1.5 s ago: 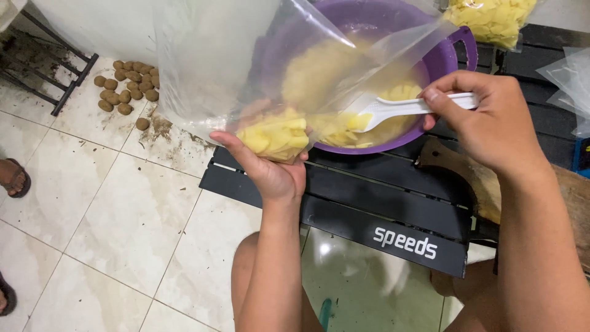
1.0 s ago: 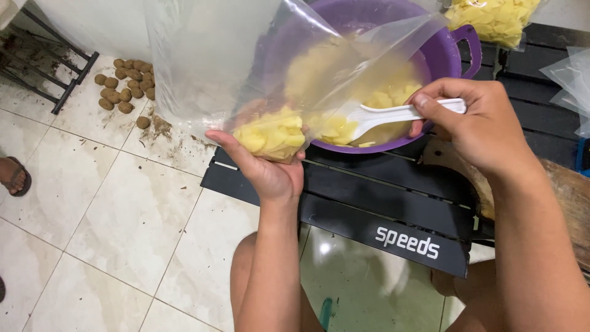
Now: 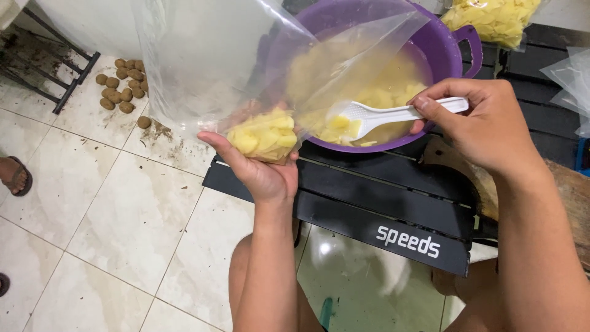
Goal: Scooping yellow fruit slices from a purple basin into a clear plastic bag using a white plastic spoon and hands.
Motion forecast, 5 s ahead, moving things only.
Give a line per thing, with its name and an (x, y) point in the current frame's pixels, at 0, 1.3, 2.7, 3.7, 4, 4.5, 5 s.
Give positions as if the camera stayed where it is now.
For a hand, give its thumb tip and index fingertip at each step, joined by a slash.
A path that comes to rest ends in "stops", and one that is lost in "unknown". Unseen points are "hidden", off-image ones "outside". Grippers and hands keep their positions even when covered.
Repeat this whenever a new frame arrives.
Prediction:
white plastic spoon: (392, 115) (401, 99) (409, 102) (461, 79) (507, 56) (529, 43) (493, 98)
clear plastic bag partly filled with yellow slices: (258, 74) (256, 75) (260, 75) (254, 69) (271, 64) (342, 76) (434, 118)
left hand: (200, 141)/(257, 103) (200, 138)/(256, 108) (203, 133)/(261, 106) (204, 119)/(236, 110) (216, 116)/(251, 104) (267, 121)/(307, 105) (383, 195)/(354, 109)
right hand: (417, 99)/(416, 116) (431, 81)/(423, 96) (444, 82)/(438, 95) (508, 59)/(496, 69) (569, 42)/(562, 45) outside (561, 75)/(559, 82)

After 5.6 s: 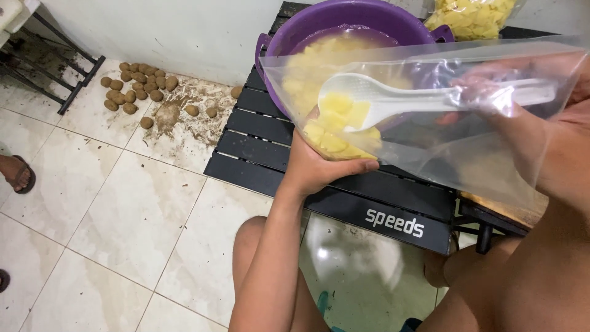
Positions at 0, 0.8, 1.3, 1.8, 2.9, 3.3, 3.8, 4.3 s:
white plastic spoon: (429, 100) (445, 104) (455, 117) (456, 105) (434, 108) (461, 127) (466, 108) hidden
clear plastic bag partly filled with yellow slices: (410, 113) (399, 101) (400, 101) (406, 102) (411, 107) (417, 117) (409, 103) (416, 103)
left hand: (375, 165)/(354, 112) (309, 130)/(336, 102) (307, 131)/(340, 111) (310, 131)/(343, 114) (321, 137)/(337, 105) (327, 134)/(353, 108) (322, 140)/(349, 107) (331, 149)/(353, 111)
right hand: (463, 95)/(450, 101) (485, 96)/(489, 90) (486, 114)/(485, 114) (506, 102)/(498, 95) (471, 122)/(469, 103) (534, 122)/(523, 114) (521, 110)/(512, 107) unknown

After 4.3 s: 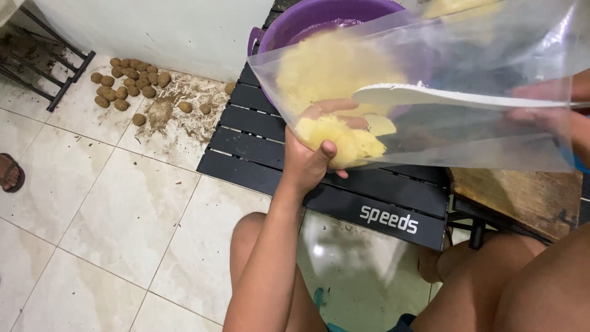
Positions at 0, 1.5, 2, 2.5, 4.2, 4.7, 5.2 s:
white plastic spoon: hidden hidden (453, 91) (451, 93) hidden (455, 86) (467, 84)
clear plastic bag partly filled with yellow slices: (415, 97) (398, 85) (401, 80) (390, 79) stops
left hand: (329, 144)/(350, 106) (349, 172)/(339, 96) (365, 162)/(344, 98) (361, 159)/(338, 95) (360, 148)/(330, 94) (362, 150)/(330, 97) (363, 151)/(332, 98)

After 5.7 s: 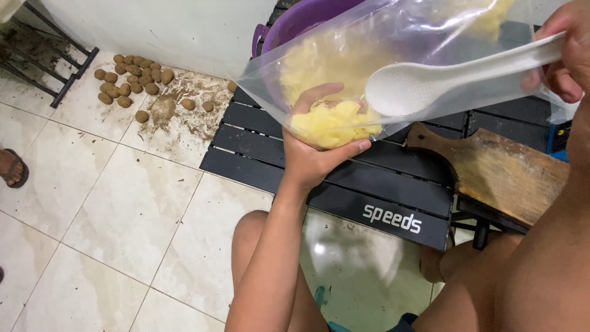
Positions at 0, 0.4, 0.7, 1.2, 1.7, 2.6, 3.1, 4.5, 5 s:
white plastic spoon: (466, 73) (468, 68) (465, 70) (465, 72) (449, 71) (452, 83) outside (368, 92) (403, 68)
clear plastic bag partly filled with yellow slices: (387, 70) (389, 73) (386, 69) (387, 69) (393, 72) (395, 79) (303, 49) (248, 52) (257, 53)
left hand: (369, 146)/(341, 91) (367, 147)/(337, 89) (367, 146)/(336, 88) (367, 145)/(337, 87) (368, 145)/(340, 89) (354, 159)/(336, 97) (284, 110)/(264, 74) (208, 107)/(238, 70) (210, 111)/(249, 75)
right hand: (561, 30)/(526, 55) (536, 84)/(554, 101) (564, 61)/(541, 54) (582, 46)/(540, 44) (547, 33)/(516, 57) (542, 56)/(514, 66) (580, 41)/(548, 33) (386, 81)/(380, 96) (440, 52)/(428, 64)

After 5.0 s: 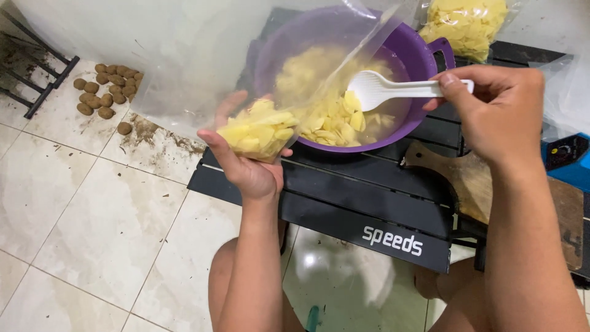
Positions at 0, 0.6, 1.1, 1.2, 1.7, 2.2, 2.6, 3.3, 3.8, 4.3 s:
white plastic spoon: (406, 89) (397, 103) (405, 100) (407, 98) (419, 95) (396, 114) (393, 116) (400, 103) (488, 46) hidden
clear plastic bag partly filled with yellow slices: (254, 74) (265, 72) (262, 72) (263, 72) (266, 73) (267, 73) (270, 73) (270, 73) (279, 71) (326, 77)
left hand: (201, 137)/(243, 96) (223, 133)/(253, 99) (224, 133)/(253, 99) (224, 132)/(253, 99) (227, 131)/(255, 100) (227, 130)/(255, 101) (231, 130)/(258, 100) (232, 128)/(258, 101) (242, 123)/(268, 99) (263, 127)/(290, 105)
right hand: (443, 75)/(431, 87) (430, 87)/(420, 100) (448, 85)/(437, 90) (455, 83)/(442, 88) (468, 74)/(454, 80) (439, 84)/(428, 97) (439, 88)/(424, 98) (449, 81)/(435, 85) (566, 39)/(547, 41) unknown

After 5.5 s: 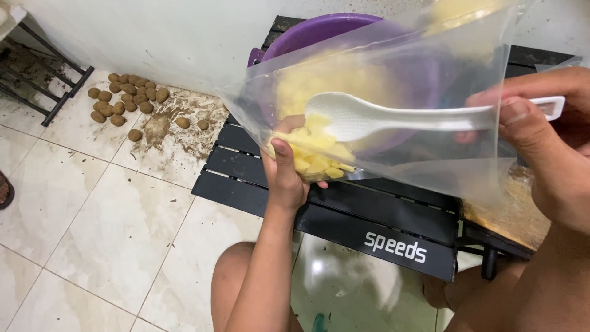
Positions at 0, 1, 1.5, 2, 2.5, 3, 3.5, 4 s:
white plastic spoon: (424, 119) (434, 111) (449, 112) (445, 130) (433, 126) (443, 133) (422, 135) (528, 33)
clear plastic bag partly filled with yellow slices: (373, 109) (358, 90) (396, 104) (402, 110) (389, 102) (380, 98) (389, 103) (248, 67)
left hand: (276, 141)/(307, 121) (283, 145)/(304, 118) (350, 195)/(333, 119) (357, 189)/(331, 124) (353, 178)/(321, 120) (349, 175)/(321, 121) (349, 177)/(318, 121) (288, 140)/(245, 101)
right hand: (508, 96)/(479, 97) (521, 97)/(494, 96) (557, 96)/(507, 92) (545, 130)/(501, 124) (541, 128)/(499, 122) (545, 127)/(503, 123) (497, 138)/(470, 136) outside/(589, 81)

